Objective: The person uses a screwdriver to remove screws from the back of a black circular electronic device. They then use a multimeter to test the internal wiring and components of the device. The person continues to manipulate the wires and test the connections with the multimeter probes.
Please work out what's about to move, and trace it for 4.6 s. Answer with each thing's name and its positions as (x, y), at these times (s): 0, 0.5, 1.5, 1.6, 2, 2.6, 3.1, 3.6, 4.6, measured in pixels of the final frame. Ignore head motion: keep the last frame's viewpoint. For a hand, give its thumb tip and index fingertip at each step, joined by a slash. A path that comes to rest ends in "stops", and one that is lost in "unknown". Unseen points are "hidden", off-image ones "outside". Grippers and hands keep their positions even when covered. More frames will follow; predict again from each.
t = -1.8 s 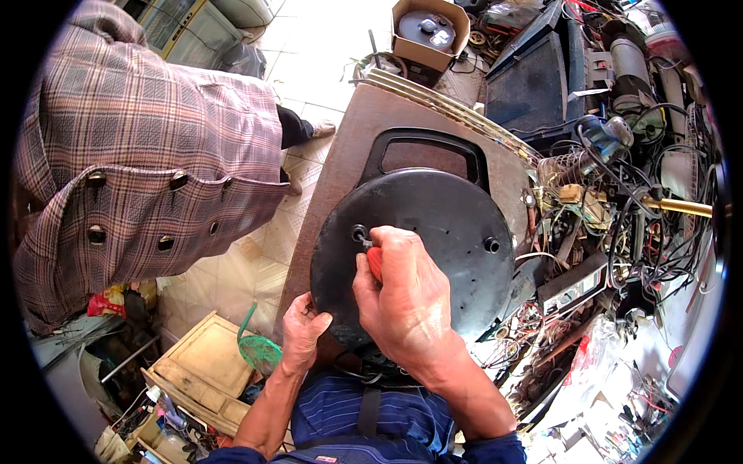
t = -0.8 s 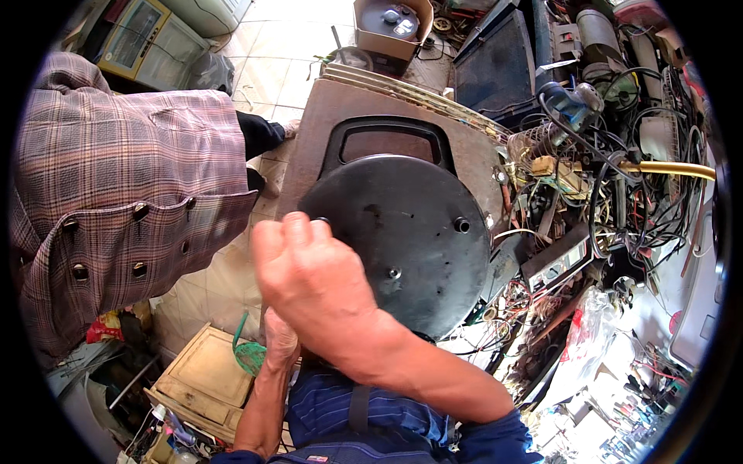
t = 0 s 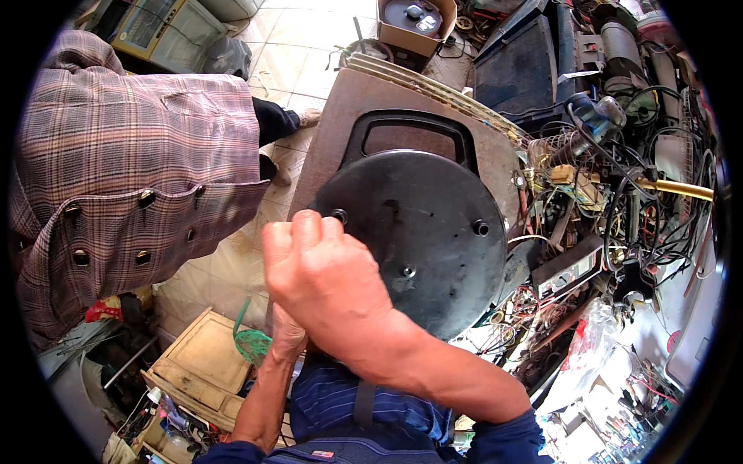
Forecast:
black round electric griddle: (406, 241) (398, 239) (401, 247) (400, 246) (397, 251) (388, 245) (419, 275) (442, 294) (418, 275)
red-handled screwdriver: hidden (393, 266) (493, 302) (493, 305) (489, 353) (451, 376) (446, 354) hidden hidden
left hand: (322, 298)/(312, 272) (324, 307)/(311, 278) (301, 264)/(309, 258) (295, 262)/(302, 258) (292, 255)/(310, 244) (288, 245)/(294, 225) (287, 247)/(291, 223) (311, 312)/(294, 265) (279, 271)/(293, 235)
right hand: (303, 256)/(300, 247) (396, 283)/(405, 269) (516, 308)/(520, 300) (518, 312)/(520, 304) (512, 356)/(508, 354) (473, 361)/(471, 351) (460, 317)/(443, 311) (462, 317)/(439, 300) (445, 313)/(435, 293)

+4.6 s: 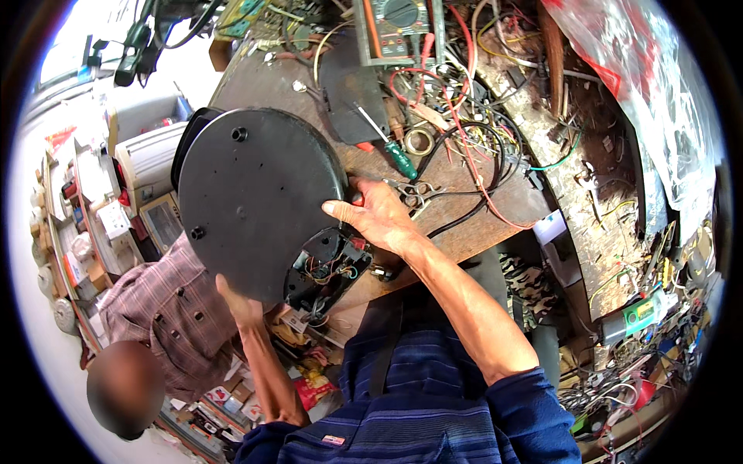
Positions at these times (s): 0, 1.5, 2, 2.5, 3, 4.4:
black round electric griddle: (260, 209) (244, 218) stops
red-handled screwdriver: hidden (293, 321) (299, 299) (294, 313) (312, 286) (281, 287)
left hand: (217, 273)/(230, 249) (301, 298)/(302, 287) (319, 295)/(313, 284) (325, 295)/(324, 284) (331, 279)/(322, 270) (296, 273)/(285, 267)
right hand: (326, 207)/(339, 191) (267, 322)/(302, 280) (286, 311)/(310, 265) (300, 328)/(294, 300) (310, 290)/(316, 259) (298, 298)/(270, 288)

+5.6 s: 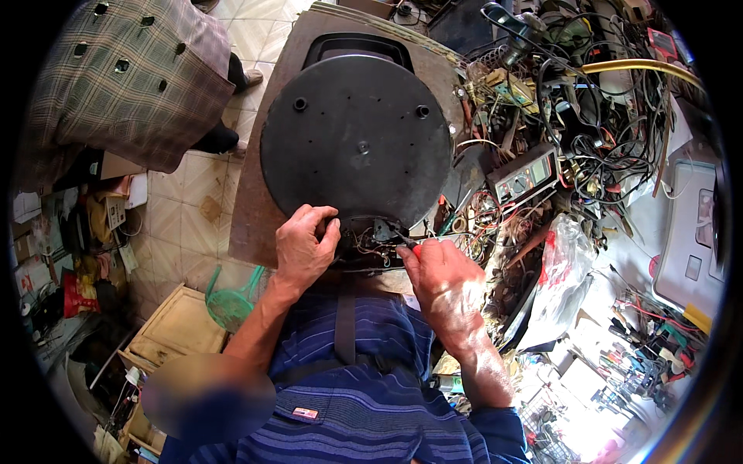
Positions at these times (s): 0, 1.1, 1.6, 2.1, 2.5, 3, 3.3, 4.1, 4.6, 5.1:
black round electric griddle: (356, 147) (358, 147) (357, 148) (357, 148) (356, 148) (356, 148) (356, 148) (356, 148) (351, 153) (344, 159)
red-handled screwdriver: (412, 245) (410, 247) (404, 247) (410, 246) (414, 249) (394, 309) (381, 312) (455, 261) (456, 220) (455, 239)
left hand: (333, 220)/(333, 212) (331, 222)/(333, 215) (331, 221)/(333, 214) (328, 217)/(331, 211) (295, 217)/(309, 199) (280, 251)/(288, 239) (303, 278)/(309, 262) (276, 230)/(279, 232) (273, 199)/(271, 194) (269, 200)/(268, 191)
right hand: (408, 257)/(421, 255) (409, 257)/(420, 251) (406, 264)/(415, 261) (408, 258)/(419, 260) (412, 256)/(423, 259) (397, 323)/(413, 305) (389, 323)/(398, 308) (456, 275)/(473, 260) (462, 237)/(469, 223) (462, 250)/(466, 244)

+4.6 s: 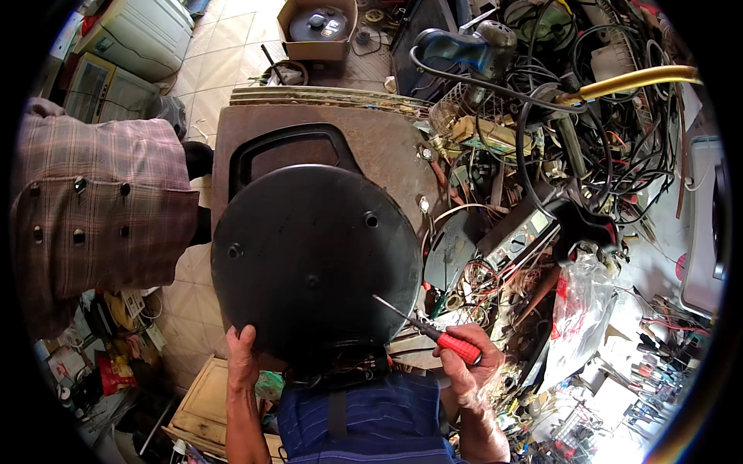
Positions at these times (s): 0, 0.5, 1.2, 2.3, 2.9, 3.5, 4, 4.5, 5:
red-handled screwdriver: (432, 332) (449, 321) (409, 367) (365, 413) (352, 401) (327, 379) (268, 312) (246, 279) (235, 274)
left hand: (249, 329)/(253, 309) (245, 332)/(249, 308) (282, 335)/(285, 326) (287, 373)/(301, 376) (271, 352)/(284, 356) (266, 315)/(283, 319) (252, 276)/(267, 258) (251, 269)/(264, 243) (252, 266)/(264, 242)
right hand: (440, 352)/(448, 331) (456, 335)/(462, 323) (427, 383)/(435, 361) (380, 424)/(383, 415) (370, 412)/(373, 403) (343, 397)/(332, 398) (284, 333)/(268, 316) (263, 295)/(244, 276) (245, 290)/(231, 270)

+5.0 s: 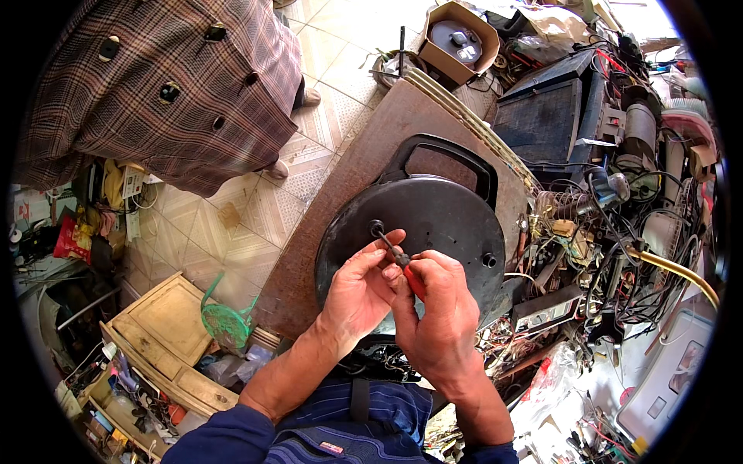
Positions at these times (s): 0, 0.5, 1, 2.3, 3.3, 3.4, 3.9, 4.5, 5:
black round electric griddle: (418, 244) (418, 244) (404, 266) (405, 271) (392, 276) (395, 275) (401, 268) (402, 268) (405, 275)
red-handled screwdriver: (404, 264) (388, 248) (384, 248) hidden hidden hidden hidden hidden hidden
left hand: (377, 249)/(398, 233) (329, 250)/(310, 224) (347, 250)/(334, 216) (335, 241)/(335, 212) (329, 235)/(337, 221) (332, 235)/(340, 220) (332, 237)/(339, 220) (328, 234)/(337, 221) (332, 240)/(342, 221)
right hand: (401, 281)/(411, 262) (397, 271)/(394, 250) (378, 258)/(400, 255) (384, 233)/(385, 220) (390, 230)/(386, 222) (382, 232)/(379, 223) (389, 220)/(387, 214) (387, 220)/(397, 205) (389, 228)/(387, 213)

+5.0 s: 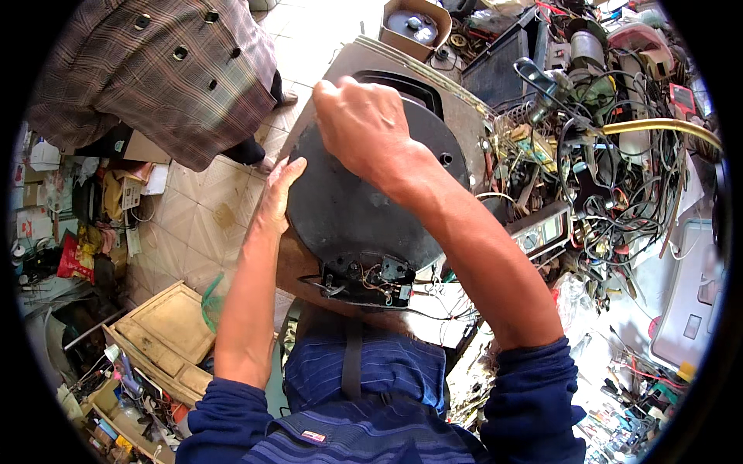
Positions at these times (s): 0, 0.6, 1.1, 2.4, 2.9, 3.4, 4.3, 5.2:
black round electric griddle: (374, 195) (374, 198) (375, 193) (374, 192) (378, 196) (376, 191) (335, 171) (348, 179)
red-handled screwdriver: hidden hidden hidden hidden hidden (453, 315) (414, 330) (433, 318)
left hand: (300, 160)/(311, 155) (302, 162)/(309, 154) (301, 158)/(311, 153) (302, 160)/(307, 154) (306, 161)/(314, 155) (294, 160)/(317, 160) (276, 147)/(293, 153) (280, 152)/(302, 158)
right hand: (333, 114)/(331, 105) (321, 123)/(331, 113) (319, 119)/(329, 106) (324, 112)/(327, 106) (332, 119)/(331, 114) (463, 321)/(458, 310) (410, 328)/(414, 330) (427, 318)/(429, 320)

